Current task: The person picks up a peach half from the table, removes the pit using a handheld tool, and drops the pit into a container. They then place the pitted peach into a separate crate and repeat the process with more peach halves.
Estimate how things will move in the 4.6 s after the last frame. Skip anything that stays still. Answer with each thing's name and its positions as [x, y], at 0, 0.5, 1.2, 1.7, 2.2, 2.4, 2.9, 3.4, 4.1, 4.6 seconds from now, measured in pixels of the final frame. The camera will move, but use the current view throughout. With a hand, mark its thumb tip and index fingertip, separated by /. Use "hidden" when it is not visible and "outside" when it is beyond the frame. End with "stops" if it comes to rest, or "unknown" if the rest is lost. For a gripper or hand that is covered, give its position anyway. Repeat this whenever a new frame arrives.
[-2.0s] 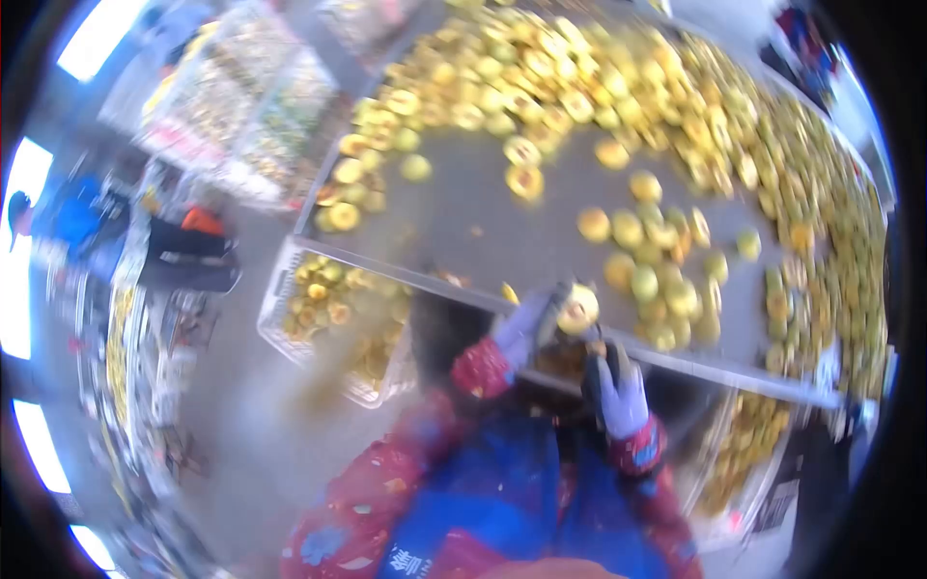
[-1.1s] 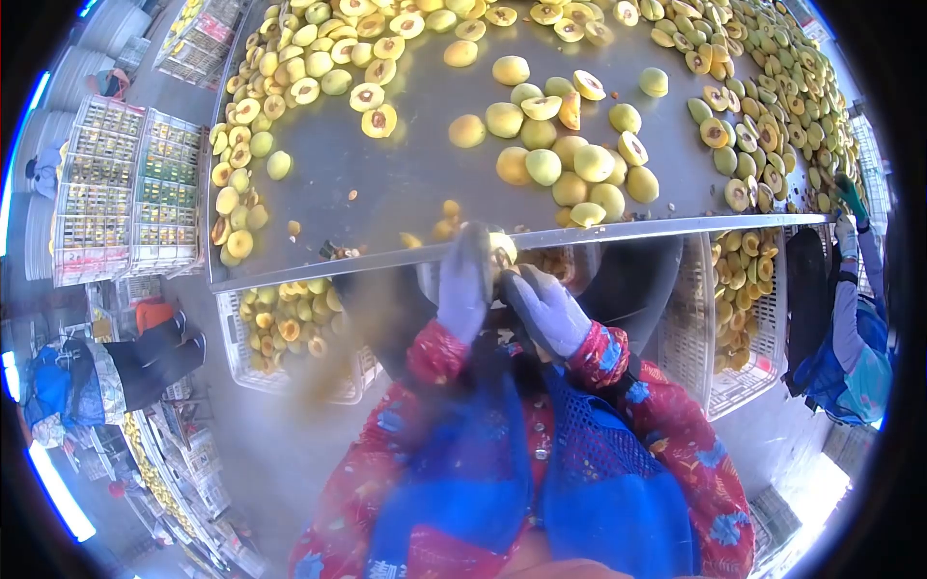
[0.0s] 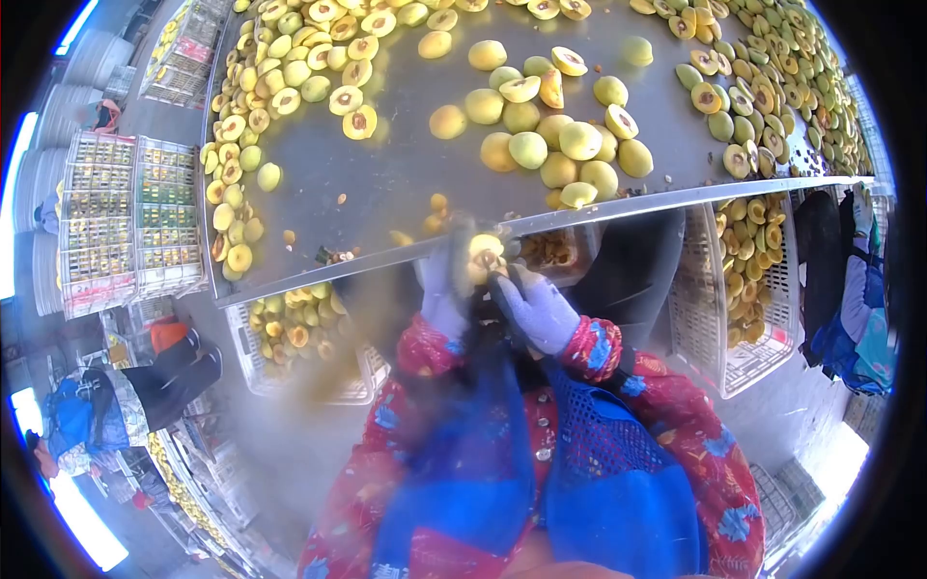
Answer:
wooden-handled pitting tool: [501, 269] [515, 288] [515, 277] [524, 267] [555, 252] [537, 260] [526, 268] [525, 270] [533, 276] [525, 275]
pale yellow peach half: [484, 256] [503, 255] [508, 252] hidden hidden hidden hidden hidden hidden hidden
orange-yellow peach half: [498, 152] [498, 152] [498, 152] [498, 152] [486, 208] [507, 244] [501, 250] [508, 246] [529, 242] [439, 249]
left hand: [487, 248]/[494, 228] [478, 233]/[490, 227] [501, 238]/[506, 229] [450, 198]/[422, 167] [472, 200]/[473, 193] [475, 211]/[494, 211] [478, 226]/[501, 219] [508, 249]/[502, 221] [511, 245]/[509, 221] [409, 241]/[414, 222]
right hand: [497, 277]/[497, 285] [497, 292]/[487, 292] [509, 299]/[512, 285] [534, 276]/[524, 289] [558, 279]/[559, 256] [539, 282]/[543, 259] [523, 289]/[529, 281] [527, 286]/[521, 283] [553, 254]/[538, 290] [544, 276]/[527, 286]

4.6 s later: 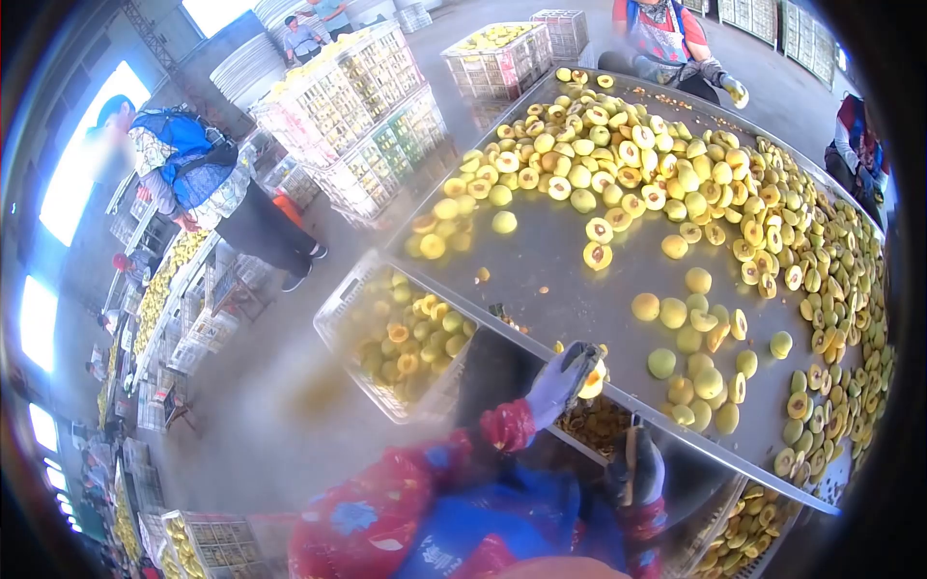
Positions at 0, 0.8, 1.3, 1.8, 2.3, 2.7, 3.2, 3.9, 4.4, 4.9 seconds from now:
wooden-handled pitting tool: [634, 431] [625, 419] [610, 428] [617, 427] [613, 431] [618, 433] [611, 429] [619, 423] [624, 418] [742, 342]
orange-yellow peach half: [589, 378] [618, 405] [613, 411] [632, 409] [620, 410] [628, 406] [626, 399] [532, 508] hidden hidden
left hand: [587, 357]/[595, 349] [610, 373]/[624, 380] [599, 398]/[606, 379] [633, 399]/[643, 384] [620, 390]/[631, 388] [625, 387]/[636, 379] [613, 360]/[637, 372] [510, 417]/[533, 410] [421, 323]/[423, 311] [496, 206]/[484, 192]
right hand: [646, 438]/[628, 439] [613, 436]/[629, 425] [603, 432]/[596, 445] [629, 421]/[608, 434] [630, 429]/[611, 445] [634, 424]/[613, 438] [603, 451]/[620, 431] [564, 509]/[587, 491] [620, 438]/[634, 427] [744, 360]/[755, 353]

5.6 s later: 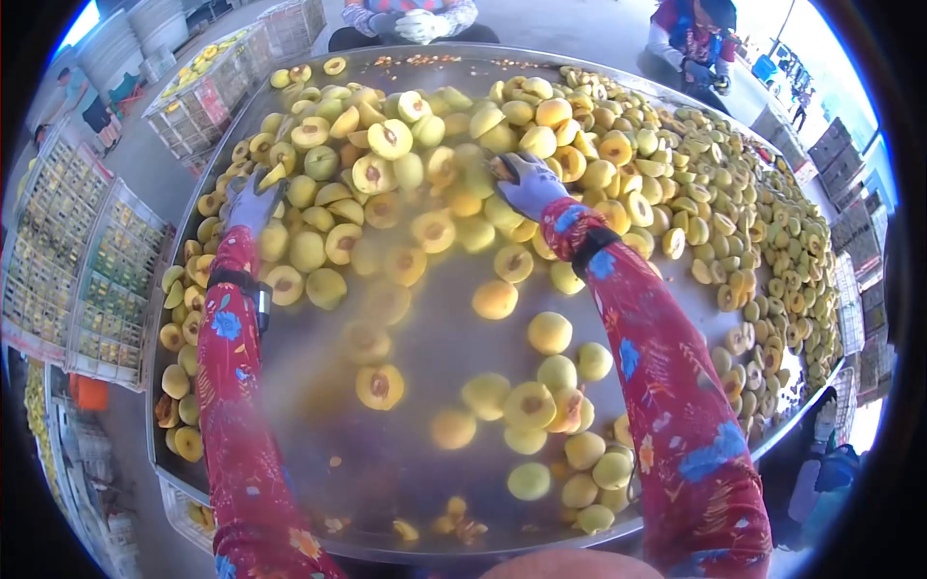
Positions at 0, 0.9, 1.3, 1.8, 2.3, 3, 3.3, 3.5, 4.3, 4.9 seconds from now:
wooden-handled pitting tool: [501, 168] [523, 271] [541, 341] [562, 444] [575, 540] outside outside outside outside outside
bunch of peach halves: [398, 224] [462, 457] [462, 430] [494, 469] [523, 486] [483, 478] stops
left hand: [278, 186]/[263, 169] [438, 245]/[412, 226] [441, 287]/[435, 252] [445, 426]/[469, 398] outside/[455, 539] outside outside outside outside/[505, 573] outside
right hand: [501, 185]/[500, 162] [530, 294]/[515, 260] [461, 259]/[454, 236] [499, 418]/[488, 394] [589, 549]/[570, 534] outside outside outside outside outside

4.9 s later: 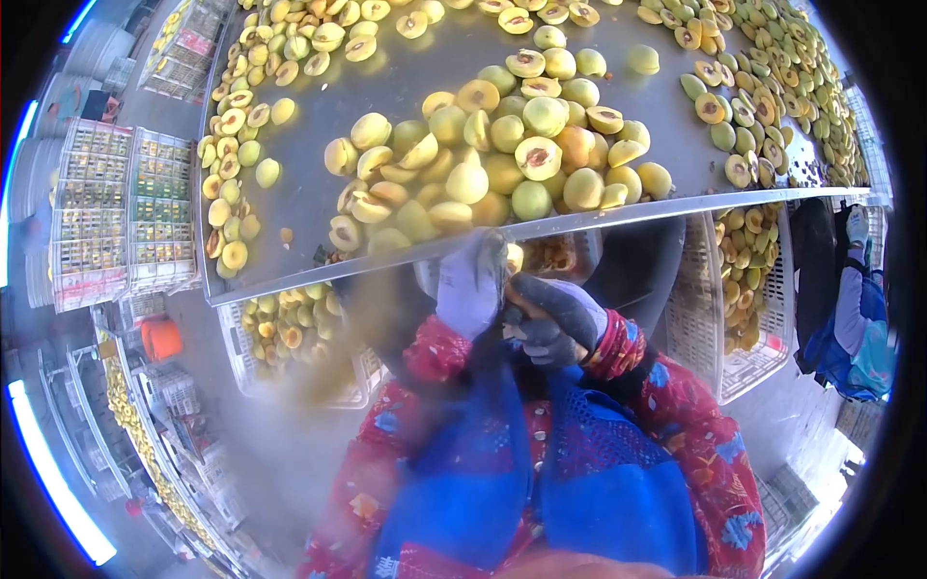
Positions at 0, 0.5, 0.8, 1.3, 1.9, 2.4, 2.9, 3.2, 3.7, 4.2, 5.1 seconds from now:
wooden-handled pitting tool: [516, 295] [539, 274] [526, 272] [513, 292] [507, 282] [519, 282] [514, 288] [517, 287] hidden hidden hidden
yellow peach half: [510, 259] [359, 295] hidden hidden hidden hidden hidden hidden hidden hidden hidden
yellow-green peach half: [388, 245] [388, 245] [414, 245] [459, 246] [476, 249] [486, 270] [499, 271] [504, 269] hidden hidden hidden
left hand: [499, 254]/[493, 233] [357, 295]/[318, 285] [392, 253]/[368, 233] [445, 248]/[438, 221] [486, 249]/[485, 229] [483, 260]/[495, 248] [478, 255]/[488, 246] [480, 252]/[489, 250] [501, 258]/[506, 253] [508, 268]/[506, 266] [515, 264]/[511, 257]
right hand: [525, 276]/[512, 312] [554, 258]/[531, 286] [541, 255]/[518, 264] [528, 278]/[505, 306] [509, 301]/[509, 289] [517, 303]/[527, 284] [508, 303]/[510, 291] [516, 292]/[513, 319] [529, 296]/[522, 317] [536, 287]/[522, 310] [534, 313]/[523, 325]

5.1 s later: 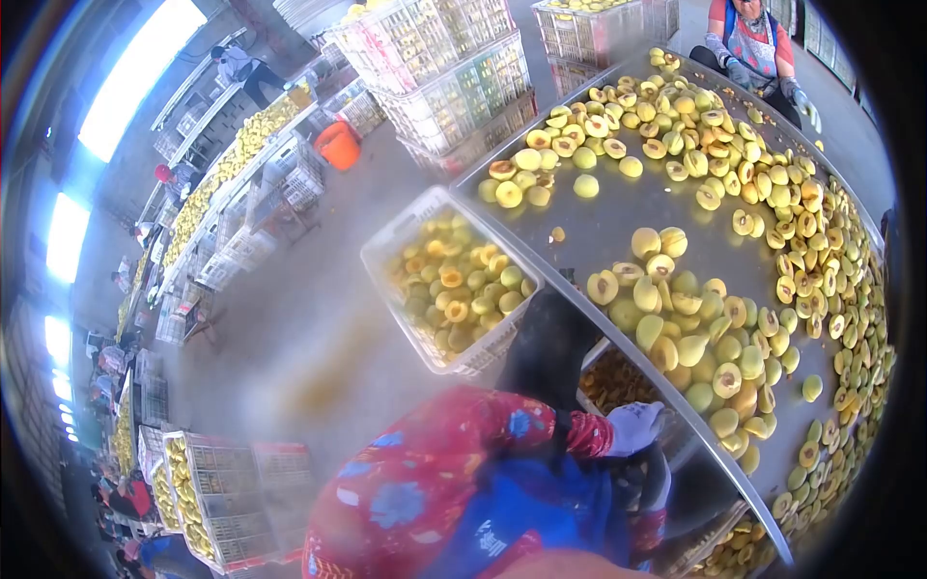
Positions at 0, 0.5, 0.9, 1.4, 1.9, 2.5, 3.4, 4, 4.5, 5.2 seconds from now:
wooden-handled pitting tool: hidden [662, 434] [655, 435] [666, 438] [663, 441] [676, 451] [671, 424] [668, 413] [665, 429] [660, 427]
yellow-green peach half: [624, 313] [624, 313] [624, 313] [624, 313] [624, 313] [624, 313] [646, 349] [659, 391] [660, 407] [644, 404]
left hand: [662, 419]/[658, 413] [674, 390]/[675, 405] [676, 404]/[680, 406] [675, 420]/[682, 412] [681, 424]/[682, 416] [659, 393]/[661, 396] [664, 348]/[669, 335] [674, 427]/[683, 380] [661, 406]/[674, 392] [660, 393]/[666, 378]
right hand: [644, 455]/[629, 454] [654, 441]/[653, 441] [648, 440]/[638, 443] [670, 435]/[651, 453] [673, 439]/[664, 452] [688, 449]/[673, 462] [660, 437]/[658, 431] [654, 425]/[666, 415] [655, 431]/[648, 426] [648, 439]/[664, 431]

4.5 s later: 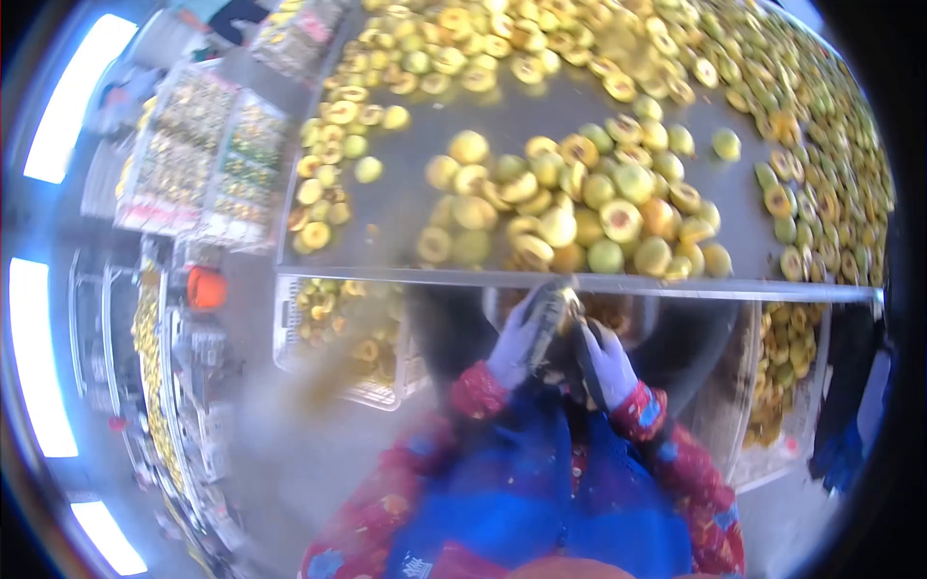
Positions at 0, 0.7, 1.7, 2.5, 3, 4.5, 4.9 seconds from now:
wooden-handled pitting tool: [585, 321] [566, 335] [570, 323] [579, 351] [570, 341] [577, 326] [580, 328]
yellow-green peach half: [566, 304] [548, 315] [560, 308] [581, 317] [571, 321] hidden hidden
yellow peach half: [433, 245] [433, 245] [433, 245] [433, 245] [433, 245] [560, 302] [556, 309]
left hand: [554, 313]/[560, 286] [538, 306]/[540, 281] [544, 300]/[538, 275] [572, 309]/[583, 300] [568, 300]/[578, 316] [552, 299]/[560, 281] [563, 328]/[562, 293]
right hand: [574, 334]/[567, 332] [562, 356]/[575, 334] [564, 337]/[574, 334] [583, 336]/[574, 365] [564, 352]/[575, 347] [575, 348]/[582, 332] [575, 347]/[584, 336]

